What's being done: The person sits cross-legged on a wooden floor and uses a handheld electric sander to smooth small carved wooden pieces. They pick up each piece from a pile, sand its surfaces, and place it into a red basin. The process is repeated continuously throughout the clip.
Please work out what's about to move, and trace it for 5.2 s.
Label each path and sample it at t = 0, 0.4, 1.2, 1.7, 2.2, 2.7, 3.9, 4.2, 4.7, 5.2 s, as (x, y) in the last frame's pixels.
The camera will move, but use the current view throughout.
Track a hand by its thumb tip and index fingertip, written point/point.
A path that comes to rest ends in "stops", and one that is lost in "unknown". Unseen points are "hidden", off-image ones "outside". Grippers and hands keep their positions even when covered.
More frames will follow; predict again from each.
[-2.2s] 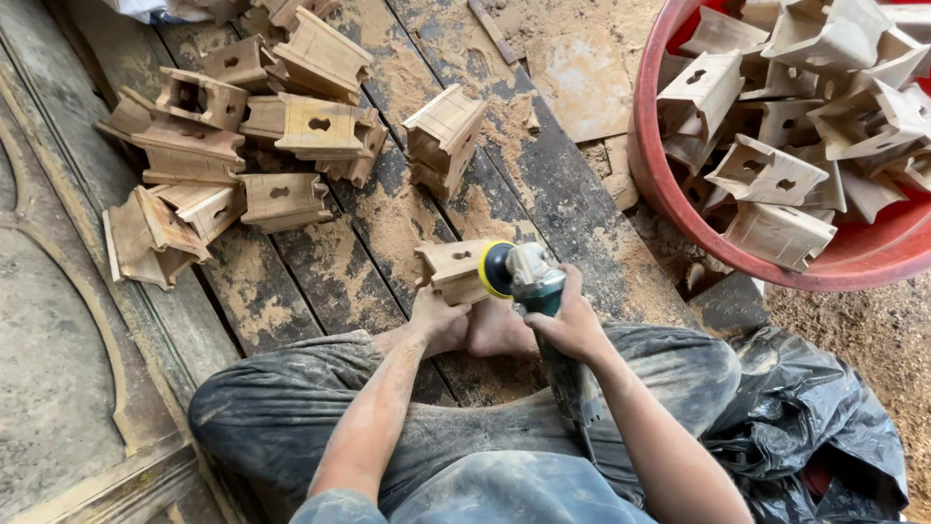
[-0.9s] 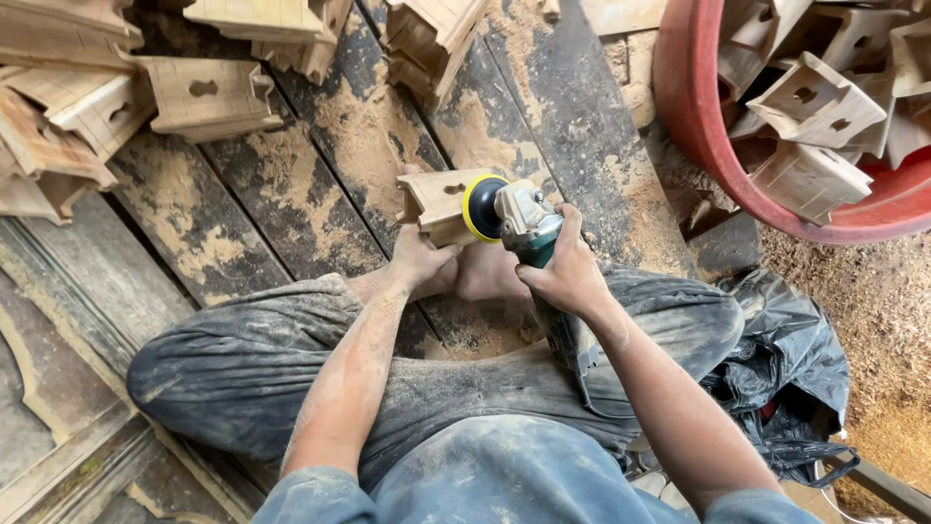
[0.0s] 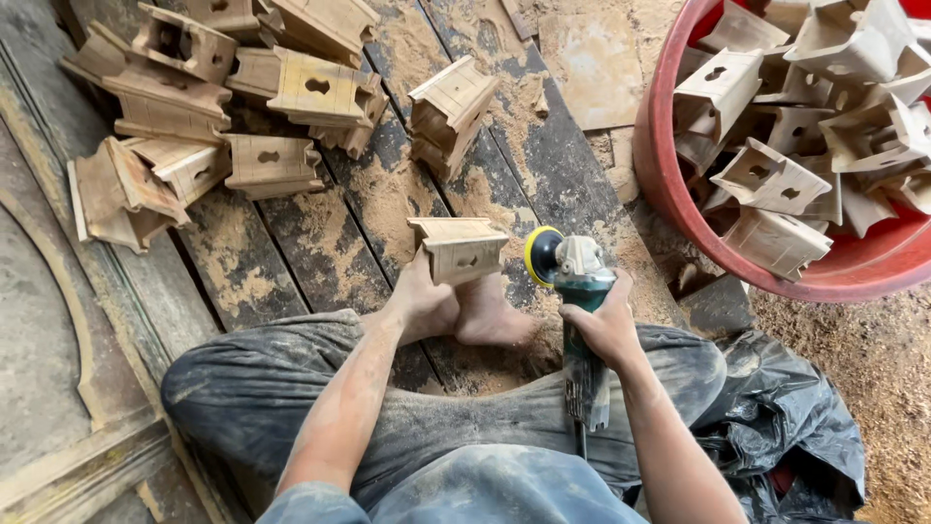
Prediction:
green electric sander with yellow disc: (583, 309) (522, 298) (488, 284) (524, 279) (582, 283) (608, 311) (469, 285) (477, 281) (509, 276) (544, 282)
pale carved wooden piece: (460, 249) (441, 250) (447, 244) (448, 250) (461, 256) (450, 245) (452, 242) (445, 240) (439, 246) (453, 248)
left hand: (448, 286)/(441, 257) (465, 284)/(452, 259) (468, 289)/(460, 275) (466, 285)/(461, 268) (468, 287)/(459, 269) (450, 286)/(439, 261) (464, 256)/(484, 261) (452, 276)/(451, 266) (462, 276)/(458, 256) (457, 272)/(454, 253)
right hand: (560, 305)/(609, 269) (500, 306)/(534, 251) (476, 305)/(501, 250) (508, 295)/(538, 250) (559, 282)/(602, 259) (593, 309)/(633, 287) (456, 313)/(478, 258) (465, 304)/(489, 252) (495, 296)/(523, 250) (526, 289)/(562, 253)

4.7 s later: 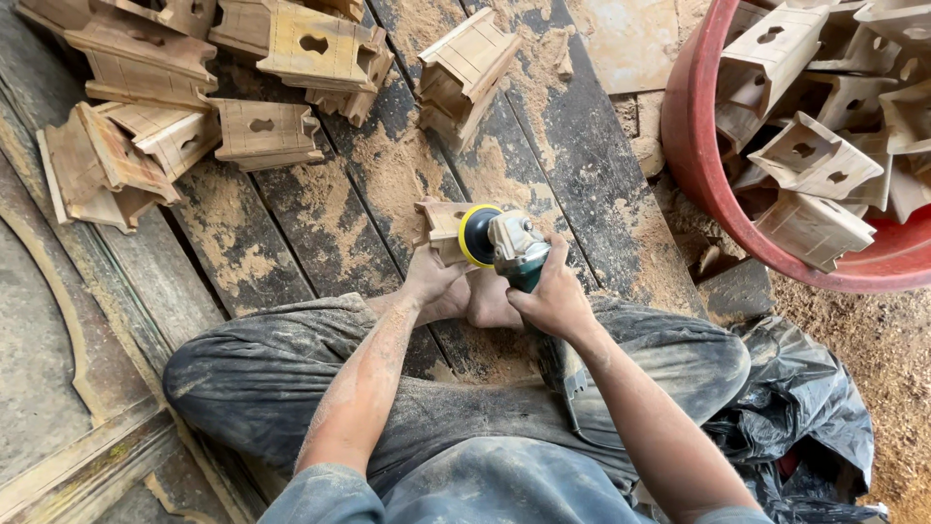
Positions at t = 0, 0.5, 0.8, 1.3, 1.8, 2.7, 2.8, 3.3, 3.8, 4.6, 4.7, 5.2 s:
green electric sander with yellow disc: (527, 271) (563, 276) (626, 292) (662, 300) (655, 290) (598, 300) (586, 298) (492, 276) (508, 273) (552, 274) (557, 271) (610, 301)
pale carved wooden piece: (449, 230) (464, 232) (489, 189) (537, 83) stops
yellowish carved wooden piece: (319, 48) (319, 48) (319, 48) (319, 48) (332, 59) (466, 235) (465, 234) (439, 224) (441, 230) (459, 235) (458, 233) (470, 270)
left hand: (474, 263)/(470, 242) (469, 259)/(465, 238) (505, 219)/(494, 194) (566, 141)/(546, 119) (338, 46)/(295, 61) (476, 268)/(451, 242) (471, 271)/(451, 245) (462, 267)/(457, 258) (459, 267)/(455, 253) (466, 266)/(457, 244) (466, 266)/(457, 243) (468, 245)/(477, 255)
right hand: (512, 293)/(543, 243) (544, 283)/(583, 244) (603, 287)/(654, 259) (645, 302)/(693, 280) (640, 299)/(665, 281) (593, 295)/(592, 269) (568, 295)/(593, 254) (477, 302)/(502, 238) (497, 296)/(522, 239) (534, 285)/(569, 239) (540, 284)/(574, 238) (582, 301)/(633, 261)

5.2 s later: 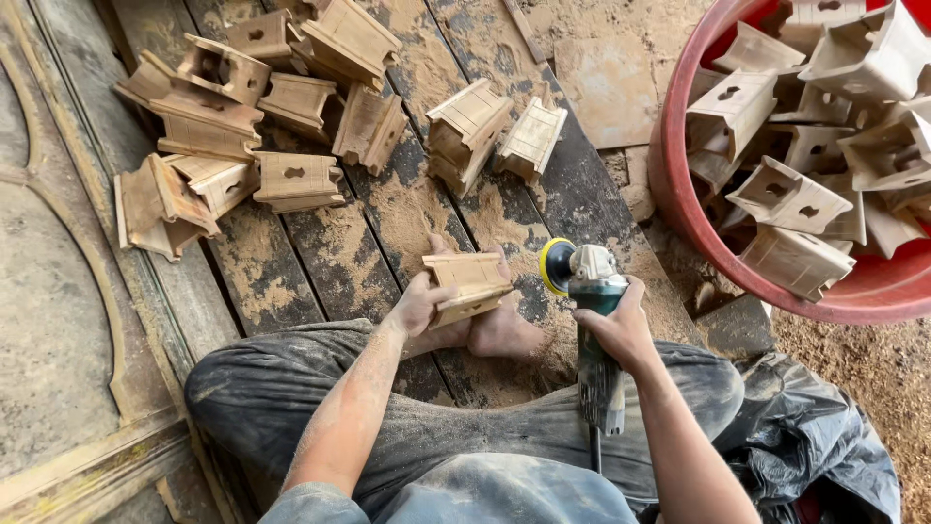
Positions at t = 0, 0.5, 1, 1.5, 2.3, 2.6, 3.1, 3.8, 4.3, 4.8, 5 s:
green electric sander with yellow disc: (598, 314) (533, 297) (485, 299) (513, 296) (560, 295) (597, 305) (598, 327) (486, 304) (501, 298) (525, 300) (536, 300)
yellowish carved wooden piece: (467, 284) (456, 267) (465, 252) (459, 265) (468, 263) (471, 275) (473, 277) (445, 257) (446, 258) (451, 271) (452, 270)
left hand: (465, 259)/(474, 271) (486, 298)/(474, 277) (471, 281)/(469, 261) (472, 300)/(472, 289) (475, 294)/(472, 276) (465, 288)/(466, 271) (467, 301)/(460, 276) (479, 294)/(475, 278) (473, 300)/(473, 282) stops
right hand: (571, 313)/(618, 279) (513, 315)/(545, 263) (474, 323)/(493, 268) (508, 320)/(532, 271) (545, 305)/(576, 266) (572, 305)/(623, 280) (570, 326)/(620, 288) (479, 327)/(497, 270) (492, 322)/(514, 271) (515, 316)/(543, 272) (524, 313)/(553, 273)

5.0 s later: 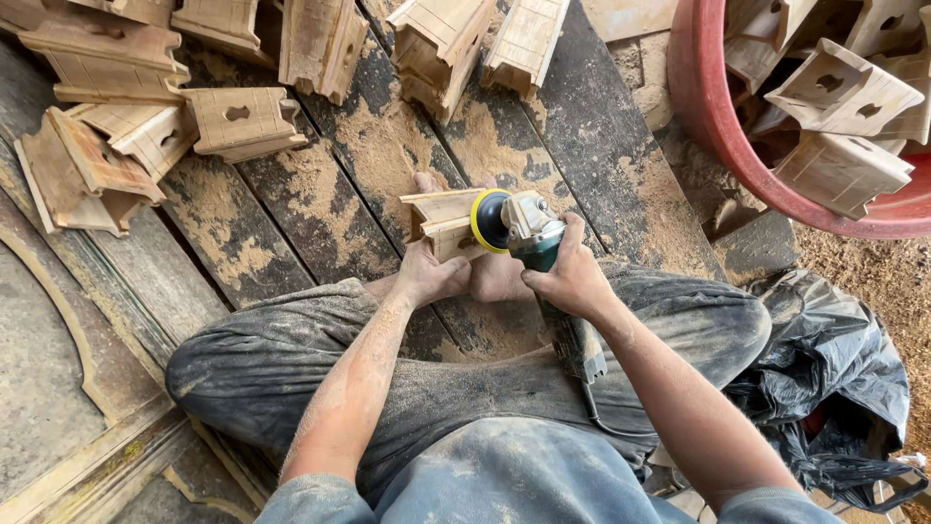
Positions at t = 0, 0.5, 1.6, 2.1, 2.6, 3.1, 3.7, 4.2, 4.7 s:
green electric sander with yellow disc: (541, 258) (587, 264) (469, 257) (496, 247) (531, 246) (565, 240) (610, 282) (625, 291) (656, 268)
yellowish carved wooden piece: (444, 223) (452, 232) (423, 200) (435, 202) (441, 208) (454, 210) (457, 227) (483, 119) (524, 2)
left hand: (464, 259)/(458, 235) (462, 259)/(452, 228) (450, 231)/(449, 227) (456, 244)/(454, 243) (464, 237)/(460, 220) (463, 236)/(454, 215) (471, 267)/(447, 236) (497, 173)/(486, 141) (554, 61)/(513, 59)
right hand: (528, 275)/(559, 224) (561, 263)/(605, 222) (464, 283)/(483, 217) (492, 273)/(515, 214) (517, 261)/(547, 207) (549, 251)/(584, 202) (584, 284)/(638, 241) (602, 289)/(658, 244) (640, 273)/(684, 241)

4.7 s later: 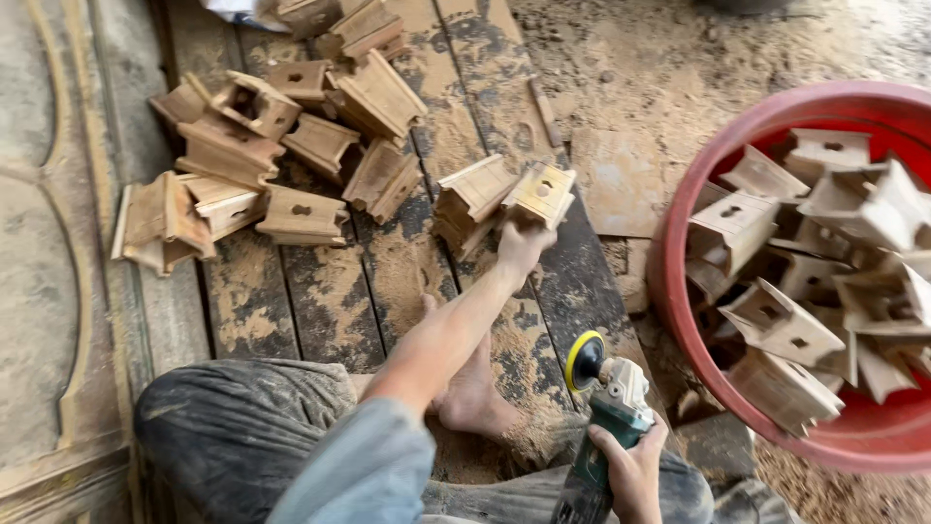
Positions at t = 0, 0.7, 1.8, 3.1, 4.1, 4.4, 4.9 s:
green electric sander with yellow disc: (611, 429) (581, 408) (522, 406) (514, 387) (548, 414) (480, 394) (461, 387)
tan carved wooden piece: (303, 217) (313, 233) (444, 342) (438, 335) (452, 343) (425, 330) (445, 329)
left hand: (553, 240)/(524, 229) (307, 228)/(273, 231) (454, 375)/(444, 353) (448, 368)/(445, 348) (447, 370)/(444, 340) (464, 379)/(459, 357) (443, 373)/(441, 379)
right hand: (595, 429)/(639, 411) (566, 421)/(594, 394) (494, 410)/(543, 363) (495, 394)/(535, 355) (523, 414)/(572, 372) (461, 415)/(499, 361) (449, 415)/(483, 363)

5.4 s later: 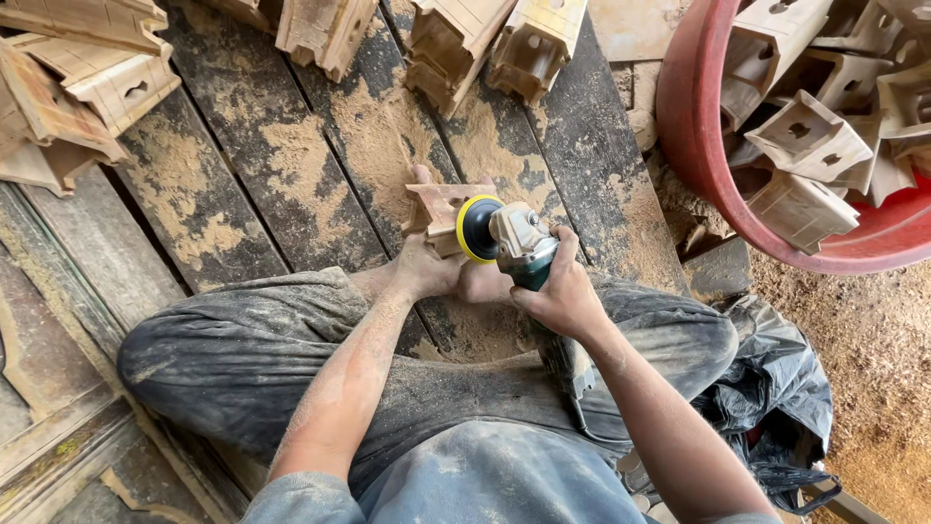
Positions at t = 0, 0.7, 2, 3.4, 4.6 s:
green electric sander with yellow disc: (531, 262) (579, 256) (503, 272) (618, 264) (497, 271)
tan carved wooden piece: (445, 215) (458, 215) (457, 208) (467, 226) (460, 206)
left hand: (473, 244)/(469, 228) (470, 252)/(459, 228) (478, 256)/(467, 226) (474, 263)/(467, 233) (465, 247)/(463, 246)
right hand: (517, 288)/(551, 233) (559, 269)/(601, 228) (496, 301)/(523, 239) (588, 267)/(642, 228) (487, 300)/(514, 238)

